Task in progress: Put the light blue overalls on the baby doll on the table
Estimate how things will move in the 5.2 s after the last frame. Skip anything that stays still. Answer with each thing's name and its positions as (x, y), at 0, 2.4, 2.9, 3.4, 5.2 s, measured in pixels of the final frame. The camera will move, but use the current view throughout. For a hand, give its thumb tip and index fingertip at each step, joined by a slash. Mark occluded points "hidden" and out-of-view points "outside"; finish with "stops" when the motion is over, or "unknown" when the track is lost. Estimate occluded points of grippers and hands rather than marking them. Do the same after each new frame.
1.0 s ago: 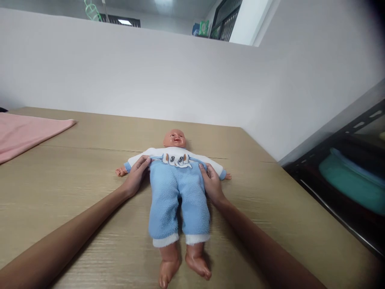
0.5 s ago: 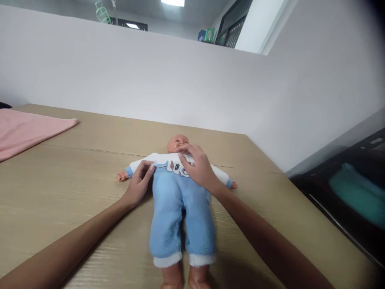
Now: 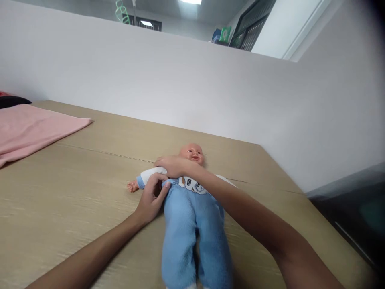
right hand: (162, 174)/(155, 173) (187, 163)/(188, 164) (186, 164)/(189, 166) (187, 166)/(190, 168) unknown

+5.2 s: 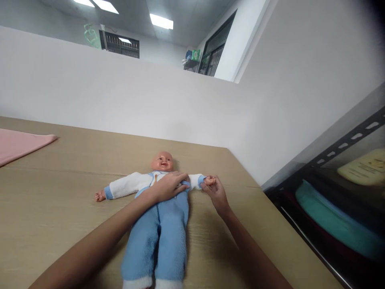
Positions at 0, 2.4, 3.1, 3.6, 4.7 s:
left hand: (188, 186)/(188, 184) (174, 174)/(177, 175) (174, 174)/(175, 176) (160, 176)/(160, 175) (138, 192)/(137, 192)

